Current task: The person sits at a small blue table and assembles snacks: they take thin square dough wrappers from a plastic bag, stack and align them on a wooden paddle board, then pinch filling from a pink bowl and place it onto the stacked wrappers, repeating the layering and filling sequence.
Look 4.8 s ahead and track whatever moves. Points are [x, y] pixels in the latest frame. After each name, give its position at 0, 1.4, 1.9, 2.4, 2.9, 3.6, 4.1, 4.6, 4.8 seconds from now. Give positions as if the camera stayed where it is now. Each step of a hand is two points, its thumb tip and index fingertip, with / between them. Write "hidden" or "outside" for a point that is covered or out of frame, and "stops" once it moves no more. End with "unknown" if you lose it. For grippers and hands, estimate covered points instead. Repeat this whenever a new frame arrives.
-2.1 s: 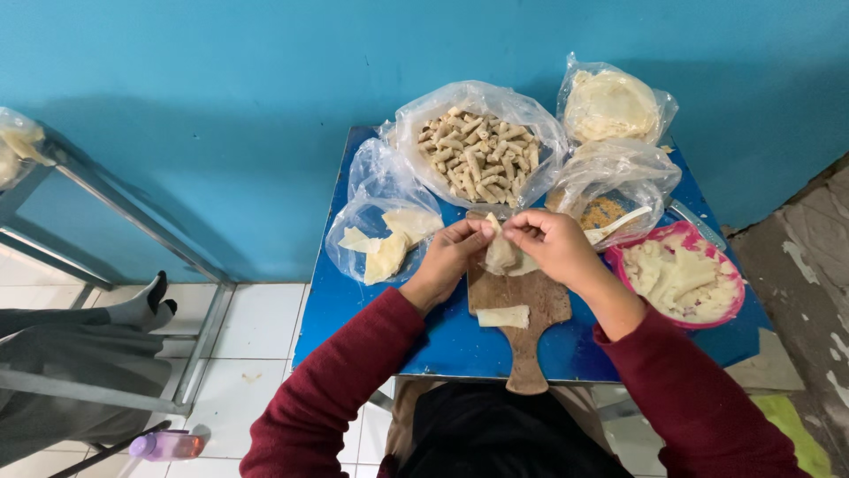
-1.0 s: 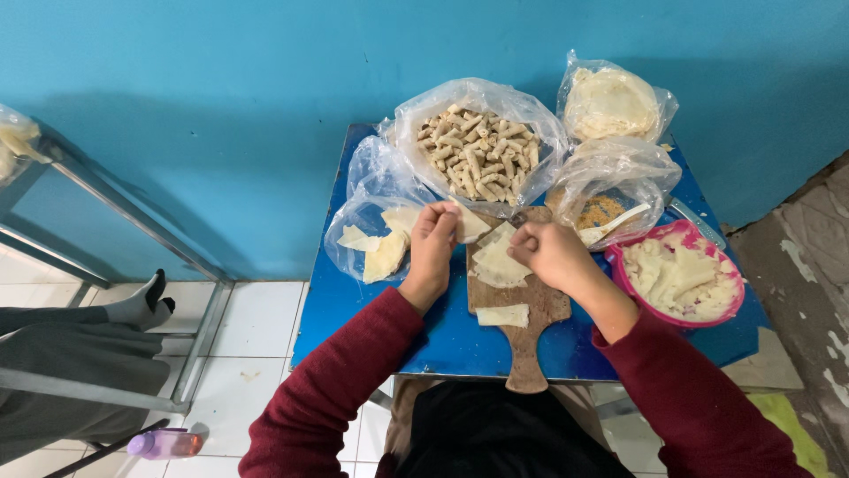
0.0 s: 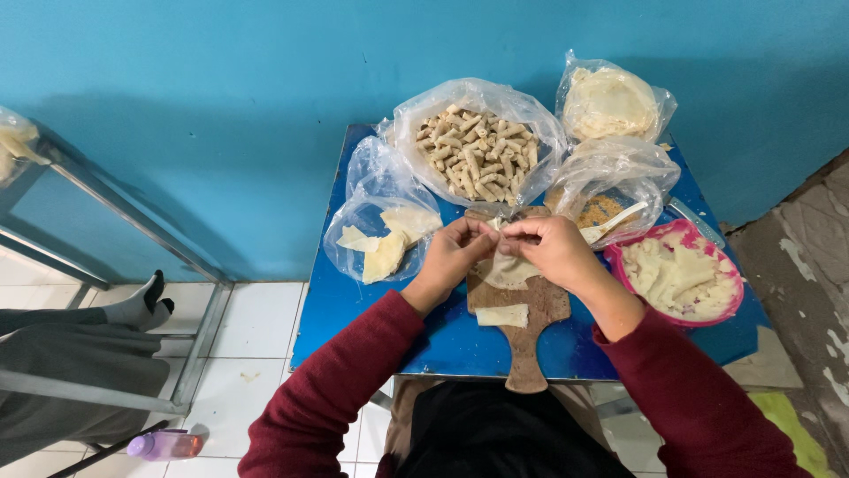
thin square dough wrapper: [501, 247] [487, 217] stops
thin square dough wrapper: hidden [535, 241] [465, 271] [494, 280] [395, 147] [395, 147] hidden hidden hidden
left hand: [502, 226]/[501, 223] [476, 279]/[477, 271] [470, 243]/[471, 235] [494, 292]/[488, 248] [276, 174]/[289, 160] outside unknown
right hand: [497, 246]/[494, 231] [535, 201]/[529, 209] [474, 260]/[475, 259] [511, 286]/[510, 270] [468, 223]/[482, 206] [435, 204]/[439, 163] unknown

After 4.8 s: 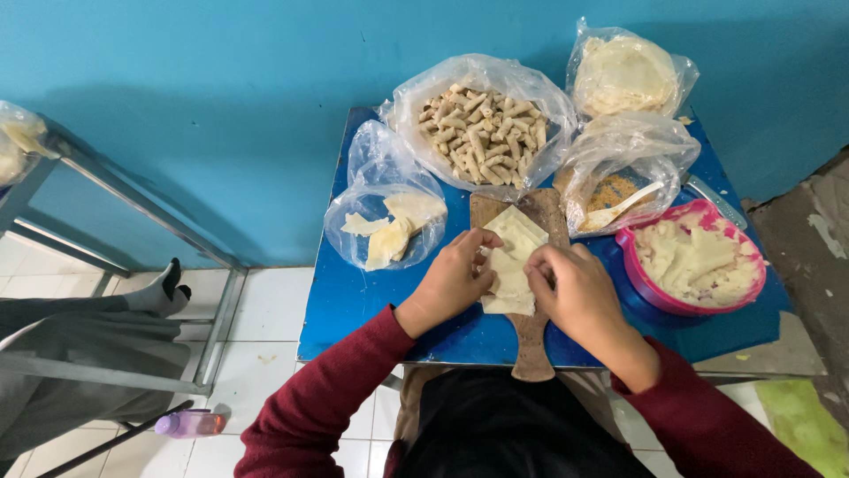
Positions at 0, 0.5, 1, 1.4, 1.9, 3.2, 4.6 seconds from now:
thin square dough wrapper: hidden hidden hidden hidden hidden [420, 264] [522, 312]
left hand: [490, 273]/[496, 244] [509, 273]/[509, 250] [510, 273]/[507, 255] [511, 270]/[502, 265] [505, 266]/[500, 265] [411, 260]/[407, 260] [519, 317]/[517, 288]
right hand: [528, 273]/[531, 269] [536, 283]/[542, 284] [531, 292]/[546, 301] [532, 283]/[547, 286] [532, 282]/[541, 283] [527, 268]/[530, 265] [532, 320]/[530, 297]

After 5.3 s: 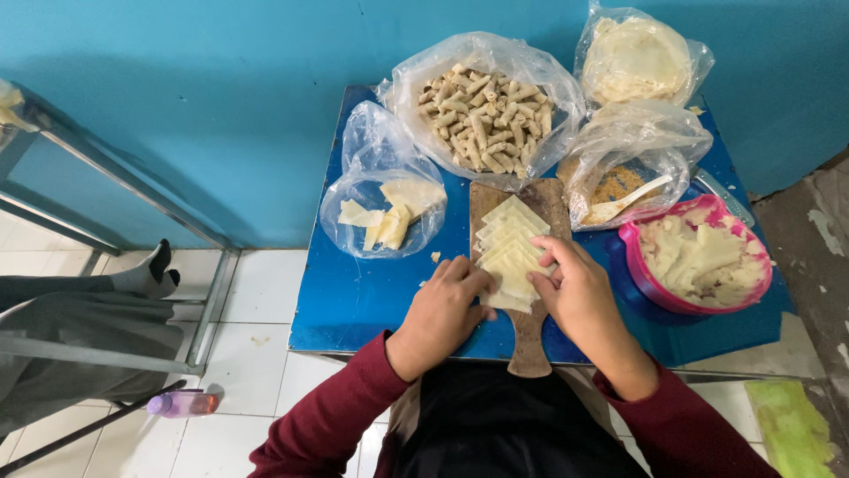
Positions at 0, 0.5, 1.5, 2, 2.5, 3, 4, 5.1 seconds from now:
thin square dough wrapper: [512, 276] [499, 260] [499, 260] [499, 260] [499, 260] [499, 260] hidden hidden
thin square dough wrapper: hidden [349, 216] [351, 205] [326, 184] [402, 235] [517, 328] [505, 259] [505, 259]
left hand: [495, 313]/[491, 285] [484, 321]/[483, 311] [329, 186]/[343, 179] [288, 155]/[301, 147] [379, 223]/[392, 224] [501, 339]/[495, 321] [482, 261]/[474, 248] [471, 237]/[457, 225]
right hand: [529, 278]/[535, 242] [493, 335]/[491, 289] [574, 288]/[581, 265] [574, 277]/[581, 247] [566, 297]/[572, 277] [520, 331]/[515, 321] [654, 273]/[693, 210] [643, 243]/[679, 235]

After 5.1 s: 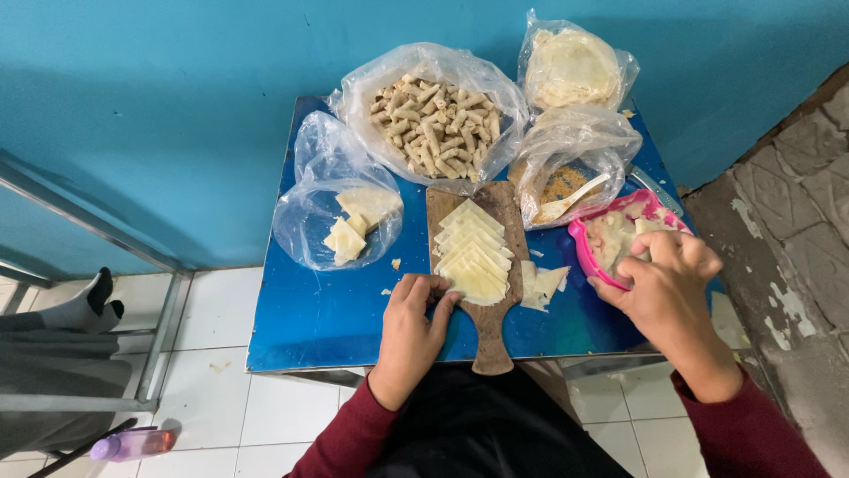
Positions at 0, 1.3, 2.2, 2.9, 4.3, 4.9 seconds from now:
left hand: [456, 295]/[444, 286] [455, 292]/[454, 282] [423, 310]/[412, 264] [423, 303]/[412, 259] [420, 265]/[412, 227] [425, 267]/[417, 230]
right hand: [598, 287]/[625, 281] [579, 311]/[580, 281] [483, 303]/[440, 287] [487, 239]/[430, 224] [475, 247]/[432, 237] [479, 232]/[451, 216]

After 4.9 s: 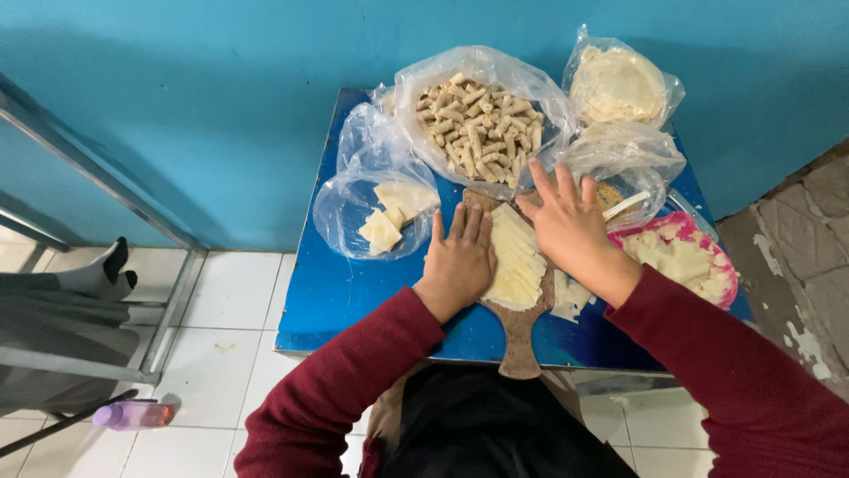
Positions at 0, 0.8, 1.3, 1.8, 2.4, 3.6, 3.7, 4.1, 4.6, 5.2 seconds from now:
white plastic spoon: [621, 207] [621, 207] [621, 207] [621, 207] [621, 207] [632, 209] [636, 212] [658, 213] stops
torn dough wrapper piece: [570, 297] [570, 297] [570, 297] [570, 297] [570, 297] [570, 297] [570, 297] [576, 292] [593, 293] [568, 293]
left hand: [490, 248]/[484, 213] [496, 250]/[491, 215] [494, 251]/[489, 216] [498, 251]/[492, 214] [507, 261]/[497, 225] [520, 256]/[512, 226] [521, 258]/[516, 228] [536, 255]/[537, 228] [605, 298]/[602, 273] [576, 295]/[572, 291]
right hand: [544, 219]/[517, 204] [557, 244]/[523, 229] [551, 258]/[512, 237] [569, 277]/[540, 250] [569, 320]/[536, 298] [653, 201]/[646, 213] [651, 203]/[646, 191] [609, 294]/[600, 285] [619, 280]/[607, 274] [589, 284]/[587, 274]

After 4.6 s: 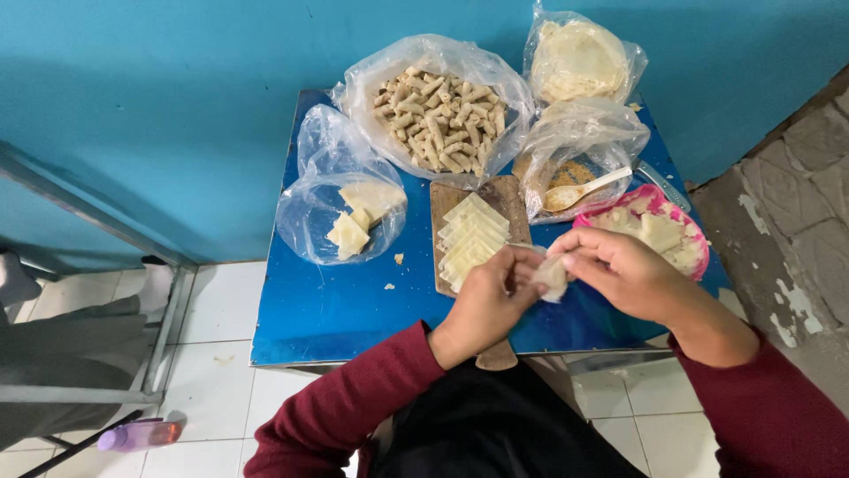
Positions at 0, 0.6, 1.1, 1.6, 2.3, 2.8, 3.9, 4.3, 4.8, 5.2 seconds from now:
white plastic spoon: [586, 189] [586, 189] [586, 189] [586, 189] [586, 190] [592, 191] [611, 180] [531, 256] [517, 267] [531, 261]
torn dough wrapper piece: [550, 278] [518, 284] [484, 273] [482, 274] [492, 280] stops
small dough wrapper scrap: hidden hidden [415, 291] [393, 281] stops
left hand: [546, 287]/[542, 260] [512, 289]/[510, 284] [419, 286]/[401, 279] [394, 290]/[410, 270] [454, 296]/[467, 275] [470, 288]/[456, 284] [463, 286]/[453, 284] [462, 278]/[450, 279] [471, 277]/[464, 270] [476, 281]/[471, 267]
right hand: [562, 266]/[550, 259] [527, 274]/[525, 263] [490, 285]/[514, 261] [501, 282]/[492, 274] [600, 181]/[605, 162] [611, 182]/[616, 185] [633, 174]/[632, 170] [548, 248]/[549, 247] [535, 270]/[534, 263] [548, 257]/[551, 253]

